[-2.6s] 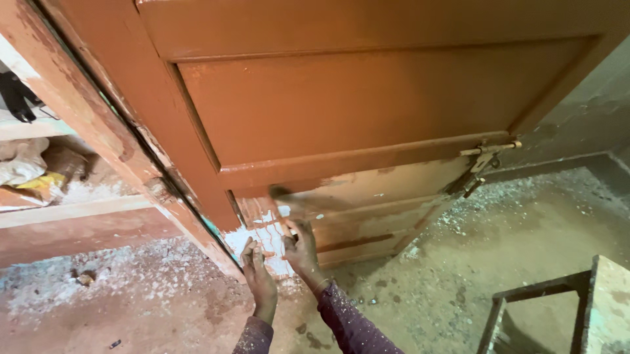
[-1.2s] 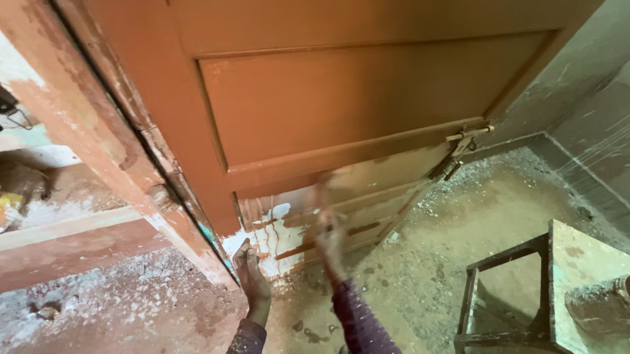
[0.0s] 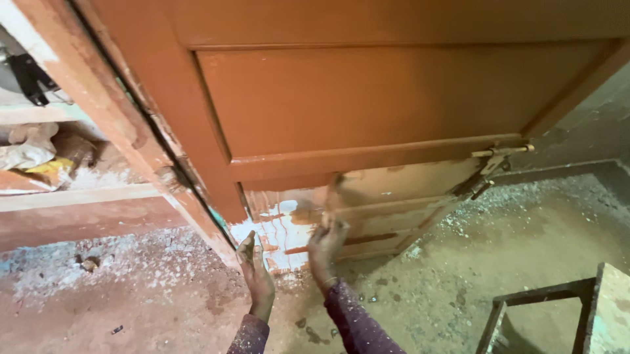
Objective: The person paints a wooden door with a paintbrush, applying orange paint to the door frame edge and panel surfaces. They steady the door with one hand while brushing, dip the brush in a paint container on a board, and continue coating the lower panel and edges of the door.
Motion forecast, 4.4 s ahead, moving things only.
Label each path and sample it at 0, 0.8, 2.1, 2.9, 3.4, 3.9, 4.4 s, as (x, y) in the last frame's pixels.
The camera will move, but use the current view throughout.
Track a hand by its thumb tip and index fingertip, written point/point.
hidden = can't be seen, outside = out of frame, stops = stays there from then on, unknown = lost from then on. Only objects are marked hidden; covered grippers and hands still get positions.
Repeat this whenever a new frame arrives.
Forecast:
wooden-handled paintbrush: (330, 203) (270, 210) (306, 208) (310, 206) (244, 216) (251, 213) (318, 208)
left hand: (255, 235)/(249, 224) (224, 224)/(227, 214) (257, 237)/(261, 230) (233, 245)/(236, 234) (208, 238)/(217, 231) (212, 237)/(223, 230) (234, 239)/(245, 233)
right hand: (315, 214)/(324, 201) (276, 220)/(281, 215) (306, 219)/(310, 205) (297, 220)/(301, 207) (254, 225)/(256, 202) (264, 223)/(265, 210) (308, 217)/(314, 214)

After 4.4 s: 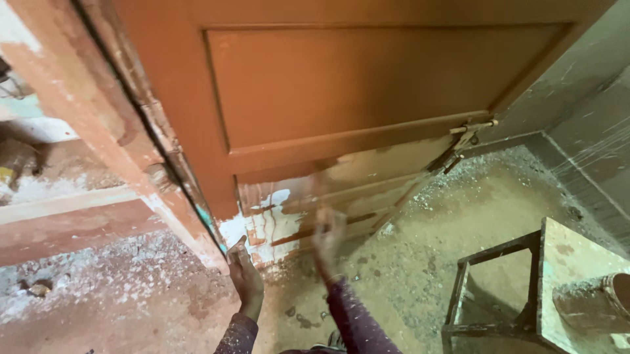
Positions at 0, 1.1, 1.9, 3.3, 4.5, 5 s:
wooden-handled paintbrush: (321, 194) (369, 178) (376, 180) (377, 179) (349, 183) (362, 181)
left hand: (236, 234)/(245, 227) (275, 230)/(280, 219) (257, 225)/(267, 219) (312, 196)/(323, 192) (296, 201)/(312, 199) (321, 195)/(331, 189)
right hand: (313, 203)/(316, 199) (356, 191)/(365, 170) (364, 190)/(374, 175) (370, 188)/(376, 175) (354, 185)/(355, 175) (359, 188)/(361, 173)

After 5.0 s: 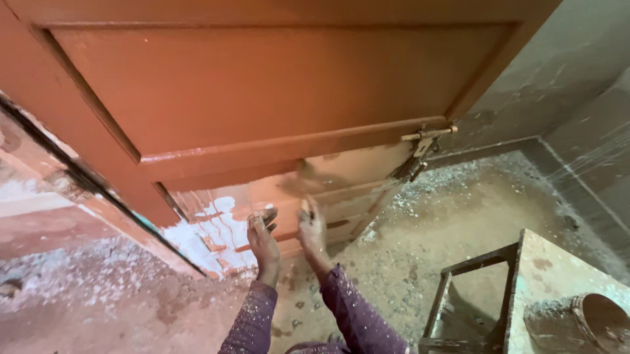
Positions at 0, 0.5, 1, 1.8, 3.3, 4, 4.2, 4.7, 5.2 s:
wooden-handled paintbrush: (303, 190) (304, 190) (303, 189) (172, 214) (300, 188) (283, 193) (233, 201) (248, 200) (302, 189)
left hand: (252, 204)/(267, 198) (257, 210)/(268, 204) (235, 212)/(246, 207) (106, 237)/(122, 229) (248, 206)/(254, 203) (217, 207)/(225, 204) (187, 214)/(195, 212) (174, 215)/(176, 215) (240, 204)/(234, 200)
right hand: (298, 197)/(304, 181) (302, 192)/(309, 175) (293, 197)/(298, 185) (175, 228)/(181, 205) (300, 200)/(304, 184) (272, 196)/(274, 184) (230, 207)/(232, 192) (240, 215)/(247, 184) (306, 191)/(308, 180)

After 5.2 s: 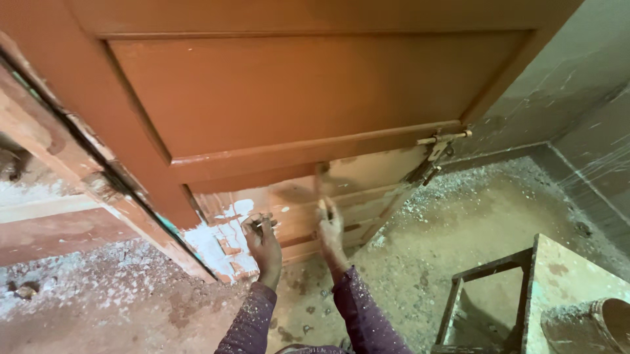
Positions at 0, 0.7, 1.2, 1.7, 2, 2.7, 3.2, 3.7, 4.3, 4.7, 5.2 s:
wooden-handled paintbrush: (321, 192) (323, 190) (338, 188) (343, 190) (293, 201) (346, 186) (325, 191) (320, 193) (269, 200) (343, 199) (299, 203)
left hand: (263, 205)/(257, 202) (283, 208)/(277, 205) (275, 213)/(269, 211) (249, 215)/(246, 213) (248, 213)/(245, 211) (274, 211)/(269, 209) (291, 209)/(286, 209) (252, 217)/(252, 216) (191, 228)/(194, 227) (190, 231)/(195, 229) (177, 232)/(183, 232)
right hand: (325, 193)/(327, 183) (331, 195)/(331, 185) (335, 192)/(338, 181) (335, 194)/(339, 185) (312, 200)/(312, 189) (341, 195)/(344, 186) (335, 197)/(337, 185) (309, 209)/(318, 190) (273, 212)/(277, 203) (339, 200)/(339, 194) (300, 205)/(304, 193)

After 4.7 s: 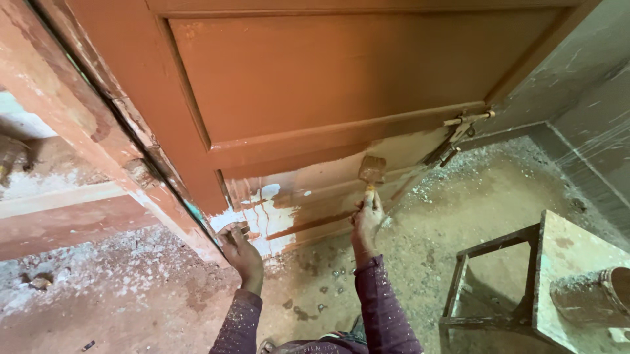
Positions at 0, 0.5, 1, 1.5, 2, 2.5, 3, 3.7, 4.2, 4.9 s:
wooden-handled paintbrush: (371, 181) (328, 186) (271, 198) (299, 192) (383, 175) (314, 188) (242, 203) (323, 185) (382, 173) (376, 166)
left hand: (227, 215)/(231, 213) (216, 217)/(221, 217) (198, 227)/(204, 223) (216, 220)/(224, 217) (261, 207)/(268, 205) (238, 216)/(245, 213) (181, 241)/(189, 235) (258, 213)/(263, 212) (299, 203)/(302, 201) (306, 200)/(309, 198)
right hand: (369, 182)/(366, 176) (331, 187)/(332, 176) (273, 206)/(273, 192) (300, 199)/(301, 184) (378, 179)/(381, 169) (317, 193)/(315, 180) (245, 210)/(246, 195) (329, 190)/(327, 175) (384, 178)/(389, 163) (374, 176)/(376, 162)

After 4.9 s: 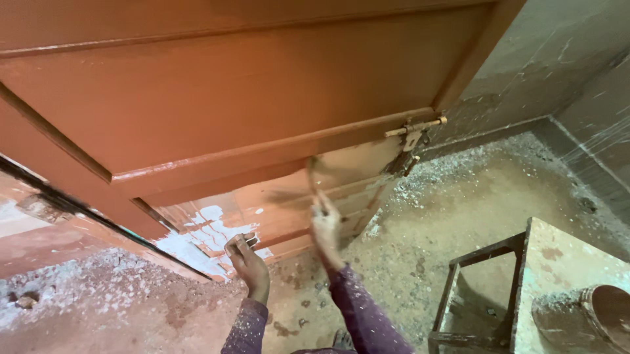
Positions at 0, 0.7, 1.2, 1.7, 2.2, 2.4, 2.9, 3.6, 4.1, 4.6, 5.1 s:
wooden-handled paintbrush: (314, 184) (298, 189) (312, 185) (337, 182) (305, 187) (331, 180) (333, 178) (284, 194) (166, 227) (242, 204) (321, 183)
left hand: (232, 225)/(238, 222) (259, 214)/(262, 210) (258, 216)/(260, 212) (250, 212)/(255, 210) (245, 211)/(251, 209) (243, 212)/(250, 209) (250, 217)/(255, 214) (227, 226)/(234, 222) (111, 263)/(124, 256) (168, 237)/(177, 234) (236, 222)/(242, 219)
right hand: (310, 195)/(315, 179) (301, 195)/(303, 179) (316, 187)/(319, 171) (325, 188)/(331, 176) (307, 193)/(309, 180) (329, 183)/(335, 170) (328, 185)/(333, 172) (281, 208)/(284, 193) (167, 239)/(169, 219) (242, 217)/(246, 199) (324, 194)/(328, 180)

